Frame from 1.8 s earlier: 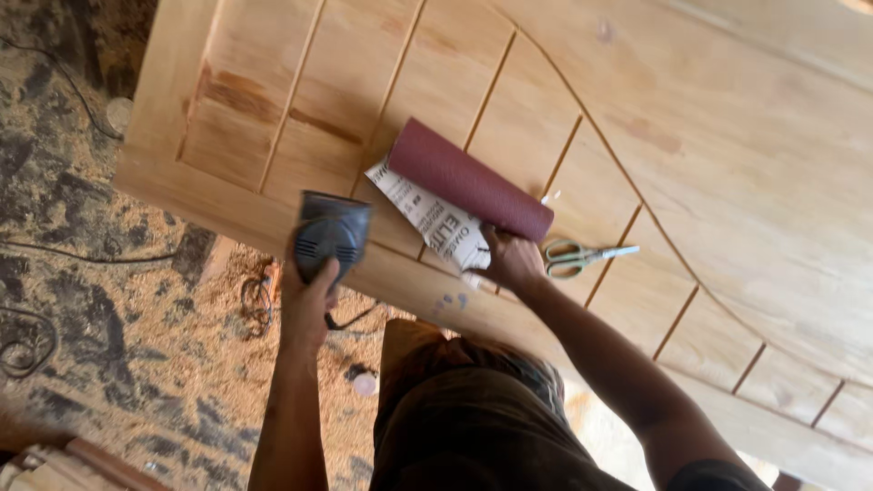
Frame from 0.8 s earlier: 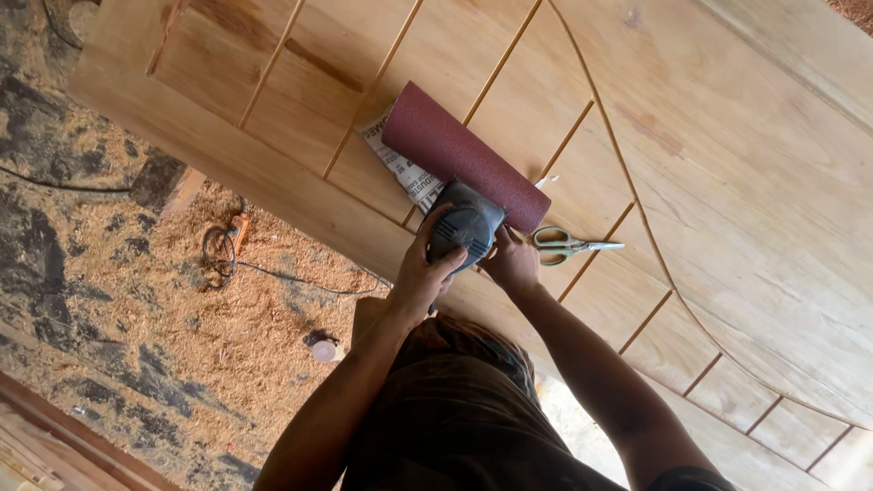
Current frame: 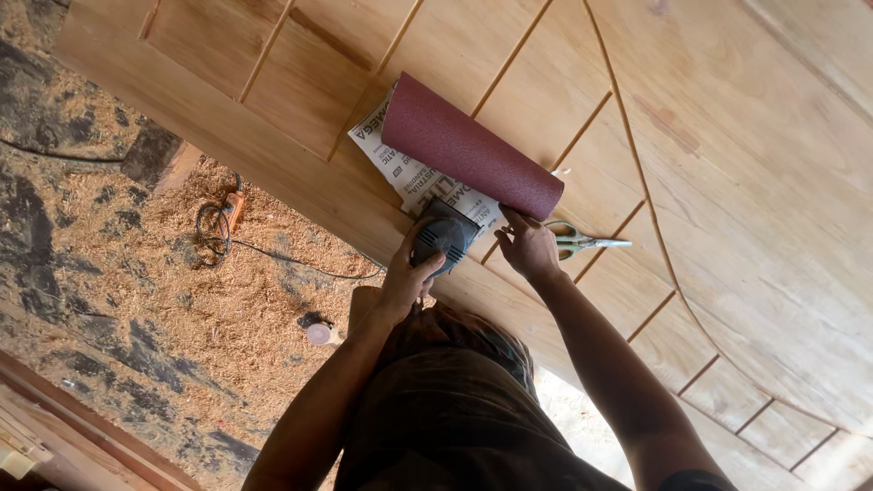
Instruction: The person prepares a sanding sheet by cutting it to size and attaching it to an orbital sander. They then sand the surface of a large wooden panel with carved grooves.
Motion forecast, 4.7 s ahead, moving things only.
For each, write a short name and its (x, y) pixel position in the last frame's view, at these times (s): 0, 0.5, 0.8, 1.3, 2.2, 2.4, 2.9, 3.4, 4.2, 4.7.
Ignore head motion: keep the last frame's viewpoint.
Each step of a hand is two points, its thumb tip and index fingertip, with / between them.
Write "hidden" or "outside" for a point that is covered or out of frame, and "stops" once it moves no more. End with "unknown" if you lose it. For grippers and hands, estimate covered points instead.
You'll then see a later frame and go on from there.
blue-grey orbital sander: (443, 236) (452, 209) (463, 210) (460, 206) (448, 208) (449, 202) (450, 206) (449, 207) (451, 206) (467, 200)
maroon sandpaper roll: (469, 149) (473, 123) (476, 118) (473, 115) (486, 101) stops
left hand: (446, 258)/(433, 222) (457, 221)/(443, 187) (461, 223)/(460, 190) (461, 212)/(451, 180) (418, 181)/(409, 180) (418, 181)/(416, 182) (421, 182)/(415, 184) (419, 183)/(416, 182) (424, 186)/(409, 188) (475, 220)/(448, 174)
right hand: (500, 231)/(502, 206) (506, 206)/(503, 188) (504, 207)/(502, 189) (488, 229)/(497, 176) (462, 224)/(450, 174) (468, 220)/(458, 173) (459, 217)/(455, 175) (461, 222)/(454, 177) (459, 219)/(456, 176) (484, 220)/(480, 159)

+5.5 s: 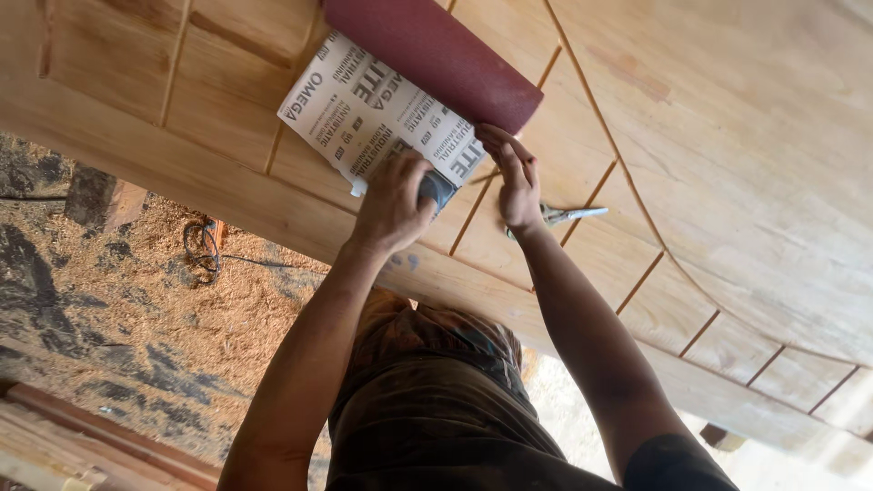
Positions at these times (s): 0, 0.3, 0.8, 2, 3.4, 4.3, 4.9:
blue-grey orbital sander: (427, 191) (424, 189) (418, 191) (418, 188) (418, 190) (418, 188) (409, 193)
orange pencil: (484, 177) (489, 166) (456, 170) (449, 163) (462, 164) (471, 168) (479, 169)
left hand: (427, 203)/(424, 167) (426, 202)/(415, 160) (428, 206)/(398, 170) (429, 206)/(399, 172) (430, 206)/(401, 173) (430, 205)/(400, 172) (431, 211)/(384, 196)
right hand: (512, 143)/(487, 125) (473, 151)/(463, 143) (442, 168)/(432, 145) (436, 163)/(427, 149) (449, 170)/(440, 162) (463, 180)/(459, 180) (473, 174)/(468, 169)

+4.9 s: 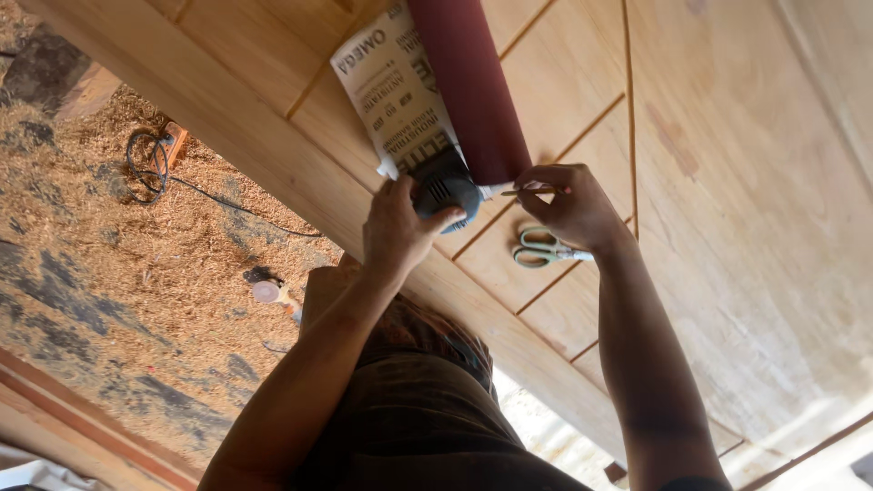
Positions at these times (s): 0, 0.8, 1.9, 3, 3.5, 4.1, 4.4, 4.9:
blue-grey orbital sander: (445, 191) (429, 193) (437, 189) (454, 196) (460, 200) (592, 294) (643, 277) (659, 238)
orange pencil: (529, 192) (178, 112) (235, 89) (743, 344) (792, 329) (744, 354) (723, 404) (723, 404)
left hand: (463, 217)/(416, 186) (461, 214)/(412, 194) (466, 217)/(415, 191) (462, 207)/(424, 168) (466, 231)/(449, 160) (577, 327)/(602, 276) (634, 313)/(663, 266) (644, 263)/(641, 209)
right hand: (521, 196)/(517, 189) (402, 164)/(395, 162) (434, 140)/(438, 143) (586, 267)/(584, 252) (612, 250)/(620, 228) (648, 318)/(672, 316) (640, 334)/(655, 333) (527, 274)/(532, 266)

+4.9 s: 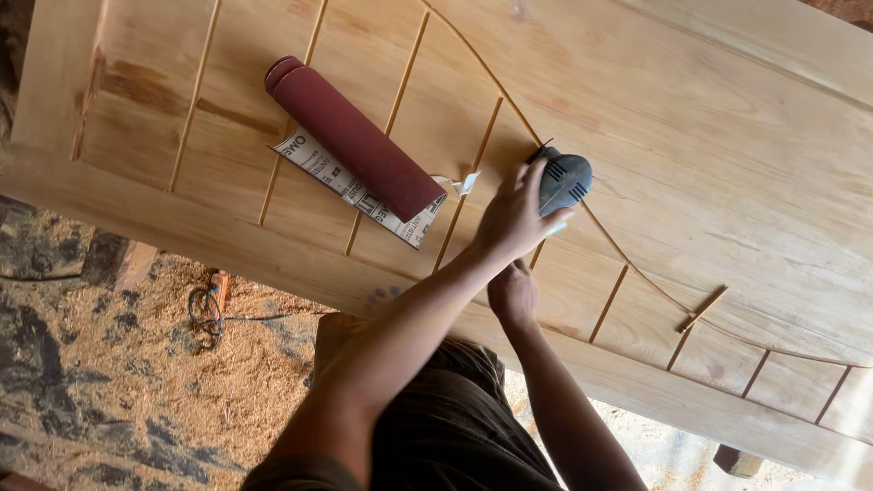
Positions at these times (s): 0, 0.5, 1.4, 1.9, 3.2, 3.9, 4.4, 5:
maroon sandpaper roll: (355, 140) (346, 133) (384, 173) (356, 202) (413, 204) (400, 204) (405, 204) (398, 201)
green-handled scissors: (523, 245) (539, 255) (406, 331) (399, 323) (383, 318) (381, 320) (375, 310) (375, 305)
left hand: (559, 208)/(530, 166) (423, 219)/(406, 217) (355, 290)/(355, 282) (341, 299)/(347, 283) (336, 308)/(336, 296) (336, 312)/(336, 299) (340, 322)/(342, 311) (337, 314)/(338, 301)
right hand: (493, 266)/(496, 257) (517, 276)/(545, 261) (400, 331)/(393, 341) (385, 320)/(387, 335) (379, 315)/(367, 332) (373, 320)/(366, 327) (369, 312)/(360, 322) (368, 308)/(365, 325)

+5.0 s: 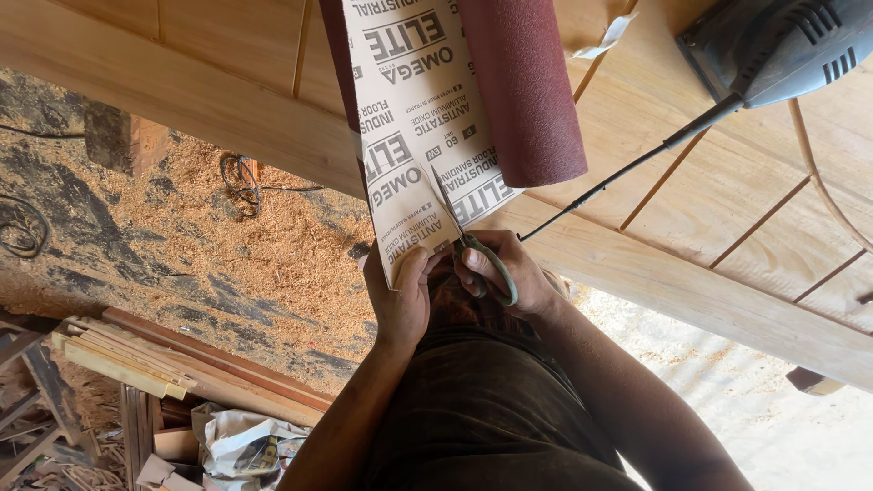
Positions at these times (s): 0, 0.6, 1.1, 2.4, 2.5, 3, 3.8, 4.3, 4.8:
maroon sandpaper roll: (518, 89) (515, 83) (474, 83) (454, 89) (455, 88) (457, 88) (430, 73) (429, 43) (397, 84)
green-handled scissors: (471, 243) (457, 224) (434, 222) (446, 224) (443, 219) (445, 218) (537, 218) (576, 125) (560, 231)
left hand: (420, 252)/(420, 231) (414, 248)/(413, 222) (415, 225)/(362, 189) (379, 231)/(388, 224) (380, 235)/(389, 229) (384, 233)/(390, 222) (357, 126)/(266, 94) (343, 150)/(336, 132) (395, 209)/(387, 185)
right hand: (467, 253)/(454, 264) (458, 238)/(442, 252) (415, 235)/(425, 247) (439, 226)/(450, 246) (437, 222)/(449, 249) (440, 219)/(446, 239) (505, 228)/(525, 213) (518, 136)/(551, 117) (540, 258)/(544, 238)

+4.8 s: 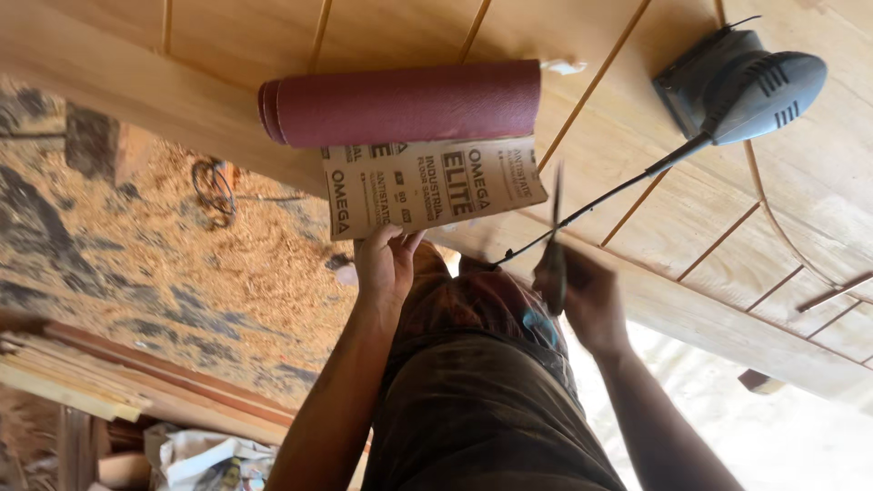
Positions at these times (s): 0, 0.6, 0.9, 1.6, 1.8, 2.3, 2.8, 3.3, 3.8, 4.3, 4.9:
maroon sandpaper roll: (401, 106) (406, 97) (408, 97) (408, 107) (410, 111) (418, 111) (427, 114) (425, 112) (432, 100) (437, 110) (432, 125)
green-handled scissors: (554, 248) (483, 281) (479, 273) (476, 267) (476, 268) (483, 263) (487, 260) (482, 252) (491, 250) (490, 242) (528, 281)
small square sandpaper piece: hidden hidden hidden hidden hidden hidden hidden hidden hidden (531, 209) (572, 256)
left hand: (396, 224)/(387, 200) (411, 232)/(406, 216) (412, 235)/(408, 220) (445, 225)/(449, 219) (445, 228)/(449, 222) (449, 232)/(455, 229) (453, 239)/(455, 242) (448, 237)/(455, 239) (453, 245)/(455, 248) (453, 248)/(457, 251) (452, 221)/(449, 186)
right hand: (537, 273)/(538, 254) (481, 285)/(471, 303) (474, 268)/(466, 287) (466, 269)/(462, 281) (465, 270)/(462, 273) (465, 256)/(465, 267) (462, 247)/(471, 242) (460, 266)/(460, 254) (482, 244)/(481, 251) (484, 232)/(481, 238) (522, 285)/(519, 279)

